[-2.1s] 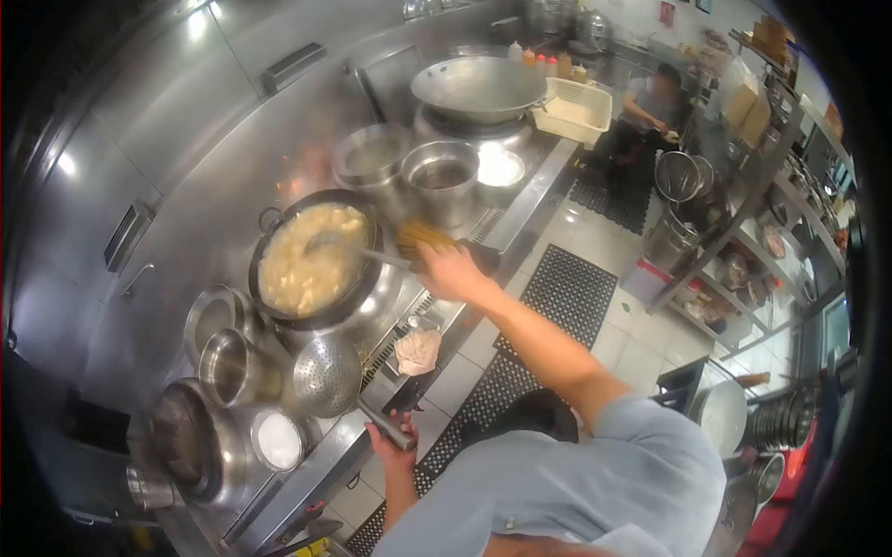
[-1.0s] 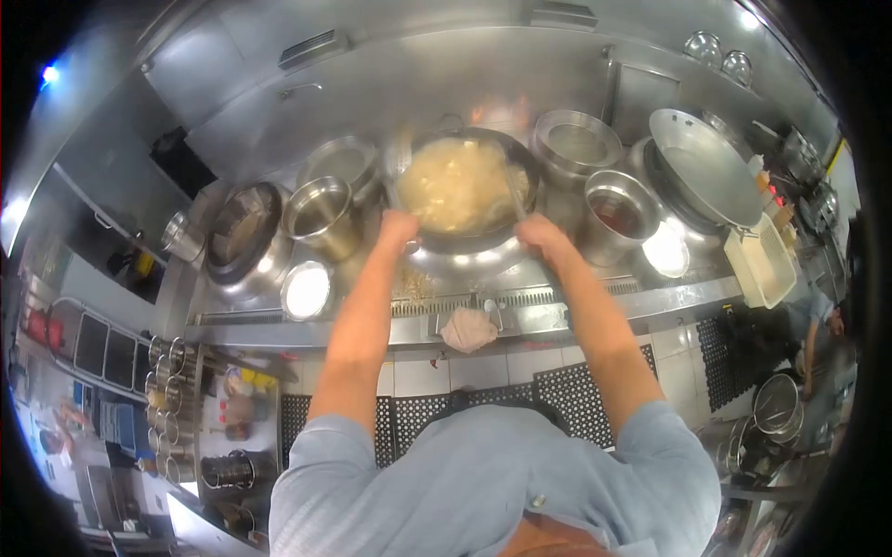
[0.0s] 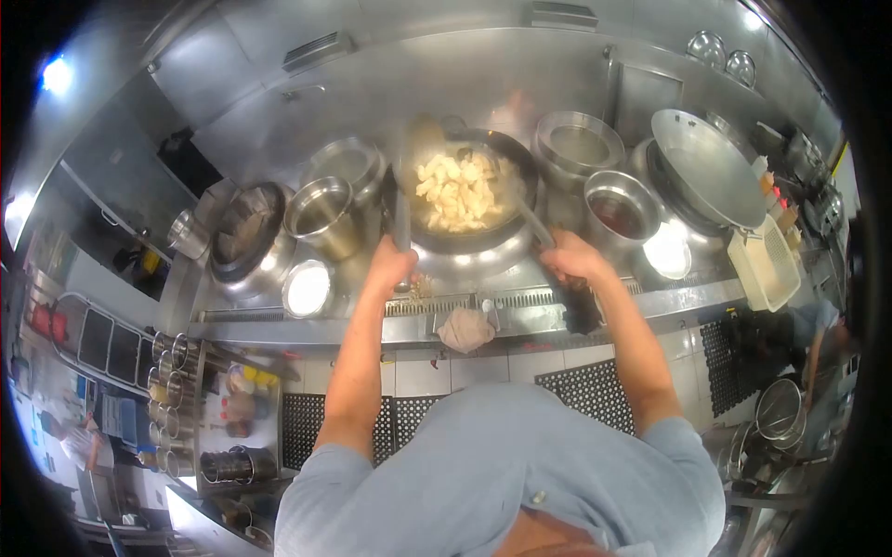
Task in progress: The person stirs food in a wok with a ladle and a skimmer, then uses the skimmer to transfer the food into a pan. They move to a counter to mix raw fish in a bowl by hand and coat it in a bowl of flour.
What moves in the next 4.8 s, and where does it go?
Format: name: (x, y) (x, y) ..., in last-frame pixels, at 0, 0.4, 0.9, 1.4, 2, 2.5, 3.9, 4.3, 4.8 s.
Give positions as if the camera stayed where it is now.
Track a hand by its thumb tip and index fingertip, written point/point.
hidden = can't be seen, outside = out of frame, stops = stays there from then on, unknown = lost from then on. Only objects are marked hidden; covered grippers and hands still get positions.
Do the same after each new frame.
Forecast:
long steel ladle: (527, 213) (522, 204) (524, 203) (534, 201) (522, 216) (513, 211) (522, 167) (493, 203) (514, 206)
perforated steel skimmer: (415, 170) (406, 165) (438, 174) (447, 171) (453, 167) (447, 167) (396, 147) (411, 179) (413, 166)
pale fried food pieces: (459, 189) (459, 186) (469, 179) (469, 179) (469, 179) (469, 179) (469, 179) (433, 162) (442, 158)
left hand: (416, 256)/(407, 248) (403, 258)/(389, 249) (451, 255)/(444, 251) (445, 247)/(438, 243) (455, 242)/(451, 244) (456, 240)/(454, 243) (400, 210)/(381, 202) (418, 229)/(415, 231) (411, 256)/(406, 247)
right hand: (548, 258)/(550, 256) (565, 270)/(564, 237) (554, 277)/(558, 267) (559, 279)/(562, 267) (529, 295)/(534, 290) (511, 283)/(513, 273) (537, 225)/(543, 224) (496, 233)/(504, 235) (530, 249)/(532, 247)

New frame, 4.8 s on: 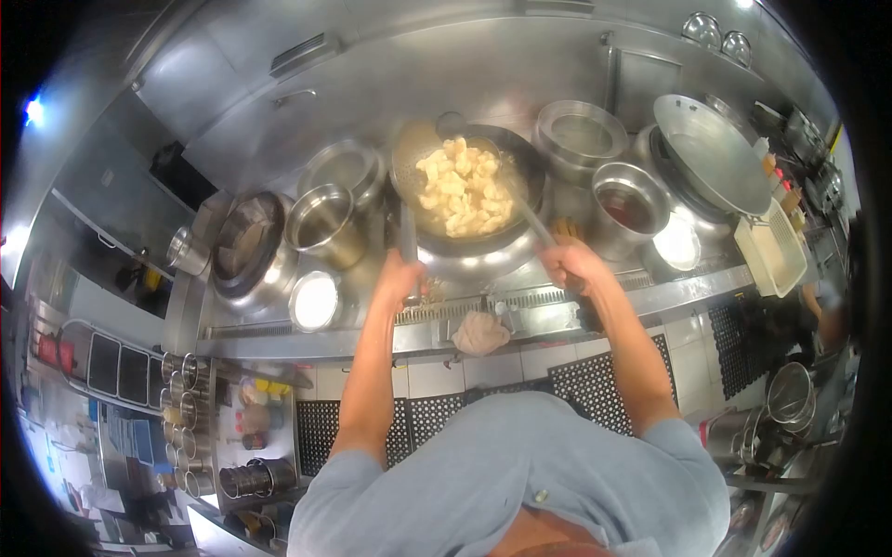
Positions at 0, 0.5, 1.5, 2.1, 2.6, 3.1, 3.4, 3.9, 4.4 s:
long steel ladle: (527, 212) (523, 212) (510, 221) (475, 212) (501, 208) (496, 205) (507, 202) (557, 214) (545, 221)
perforated steel skimmer: (417, 173) (424, 167) (447, 175) (421, 189) (425, 173) (414, 182) (417, 185) (395, 162) (412, 186)
pale fried food pieces: (464, 187) (478, 203) (464, 201) (464, 201) (464, 201) (464, 201) (464, 201) (464, 201) (453, 198)
left hand: (421, 267)/(415, 258) (426, 276)/(417, 266) (457, 271)/(439, 261) (443, 258)/(444, 260) (457, 244)/(455, 247) (447, 243)/(447, 247) (442, 250)/(441, 252) (399, 235)/(381, 223) (408, 250)/(407, 251)
right hand: (545, 256)/(547, 254) (561, 297)/(559, 287) (508, 300)/(508, 296) (508, 291)/(513, 271) (561, 301)/(564, 280) (559, 295)/(563, 277) (541, 285)/(538, 274) (641, 286)/(636, 262) (616, 274)/(611, 257)

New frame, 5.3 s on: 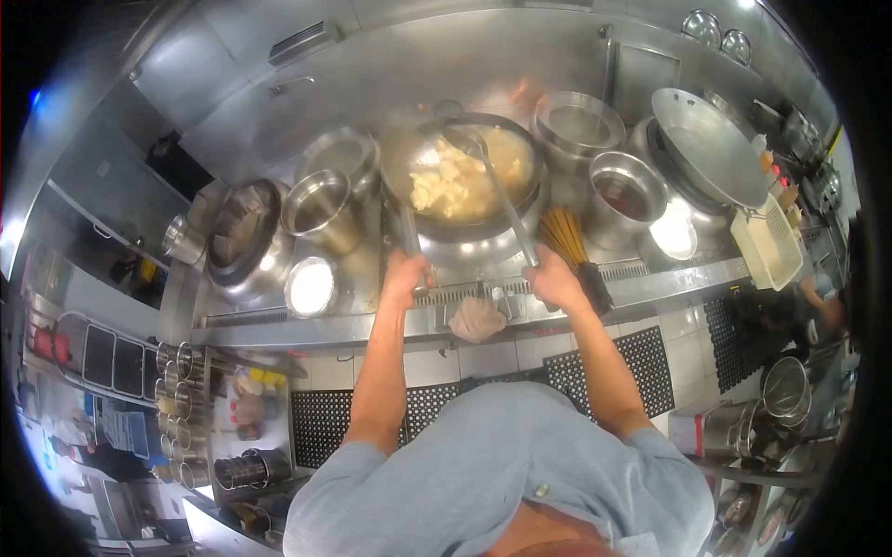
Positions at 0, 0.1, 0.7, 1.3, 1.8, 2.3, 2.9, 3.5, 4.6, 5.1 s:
long steel ladle: (498, 188) (497, 188) (515, 197) (534, 165) (515, 205) (496, 199) (495, 182) (520, 206) (519, 241) (529, 248)
perforated steel skimmer: (414, 175) (405, 167) (444, 150) (394, 147) (412, 188) (442, 187) (441, 184) (437, 184) (424, 198) (421, 210)
pale fried food pieces: (449, 182) (448, 182) (470, 178) (470, 178) (454, 151) (460, 139) (443, 164) (440, 168) (380, 204) (385, 232)
left hand: (426, 260)/(419, 253) (428, 255)/(420, 248) (454, 238)/(442, 230) (395, 205)/(377, 198) (422, 231)/(420, 234) (464, 221)/(461, 223) (444, 230)/(443, 232) (448, 248)/(453, 245) (440, 275)/(446, 270) (443, 274)/(445, 275)
right hand: (530, 272)/(532, 259) (529, 270)/(529, 258) (538, 289)/(537, 280) (550, 219)/(556, 213) (514, 249)/(518, 247) (490, 244)/(496, 246) (537, 252)/(535, 239) (530, 303)/(527, 288) (531, 332)/(533, 316) (545, 326)/(542, 309)

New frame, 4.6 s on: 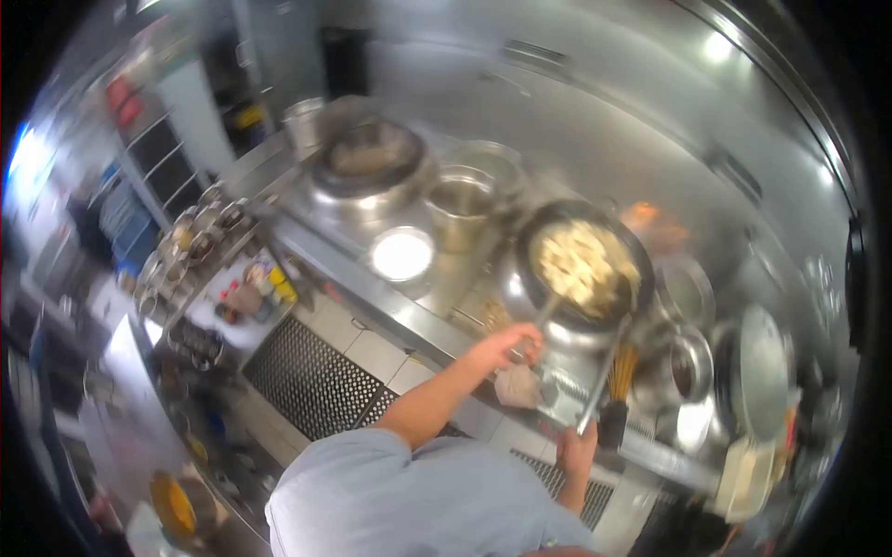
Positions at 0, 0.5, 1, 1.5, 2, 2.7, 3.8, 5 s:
pale fried food pieces: (574, 260) (570, 286) (614, 301) (598, 296) (592, 303) (589, 303) (582, 300) (619, 279)
right hand: (569, 427)/(576, 416) (576, 430)/(581, 415) (595, 434)/(596, 418) (589, 431)/(592, 417) (590, 431)/(594, 418) (591, 431)/(595, 419) (591, 433)/(593, 420) (573, 435)/(586, 428)

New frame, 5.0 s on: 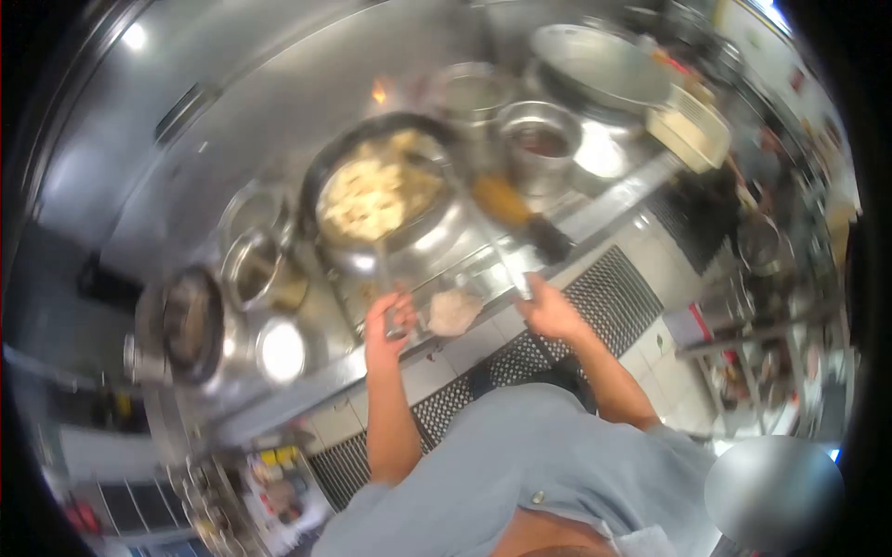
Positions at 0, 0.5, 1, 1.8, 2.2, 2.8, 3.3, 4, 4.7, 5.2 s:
long steel ladle: (474, 216) (491, 221) (487, 222) (459, 222) (529, 211) (727, 271) (756, 342) (772, 325) (767, 330) (767, 343)
perforated steel skimmer: (367, 209) (361, 207) (360, 209) (355, 312) stops
wire mesh strainer with wooden handle: (760, 244) (760, 244) (760, 244) (760, 244) (760, 244) (760, 244) (760, 244) (760, 244) (755, 248) (783, 209)
pale fried food pieces: (364, 199) (372, 198) (370, 198) (356, 303) (366, 302) hidden hidden hidden hidden hidden
left hand: (391, 296)/(400, 288) (390, 295)/(402, 288) (392, 294)/(403, 285) (385, 395)/(388, 387) (379, 388)/(392, 382) (559, 329)/(551, 330) (737, 238)/(731, 238) (777, 227)/(774, 231) (752, 268)/(742, 260) (775, 224)/(771, 219)
right hand: (521, 303)/(524, 282) (532, 313)/(532, 295) (528, 313)/(528, 296) (499, 303)/(501, 279) (554, 313)/(547, 293) (711, 322)/(708, 315) (735, 361)/(733, 361) (761, 308)/(757, 313) (756, 307)/(751, 314) (750, 324)/(748, 330)

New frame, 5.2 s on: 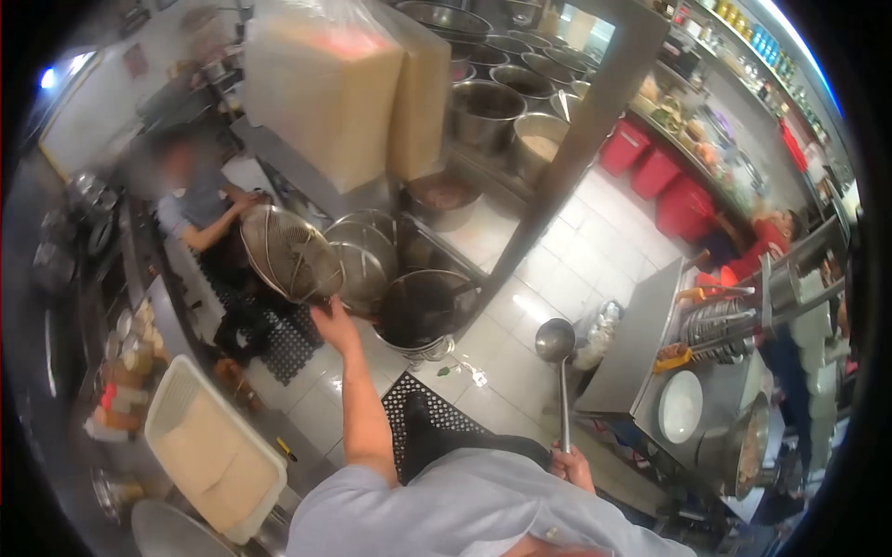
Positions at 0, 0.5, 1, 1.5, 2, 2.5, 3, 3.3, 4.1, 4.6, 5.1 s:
long steel ladle: (563, 387) (552, 395) (554, 519) hidden hidden outside outside outside outside hidden hidden
wire mesh strainer with wooden handle: (297, 260) (269, 535) outside hidden hidden hidden hidden hidden hidden hidden hidden
left hand: (332, 298)/(320, 298) (364, 536)/(367, 529) outside unknown
right hand: (556, 456)/(557, 447) (567, 433)/(567, 432) (554, 535)/(558, 531) outside outside outside outside outside outside outside outside

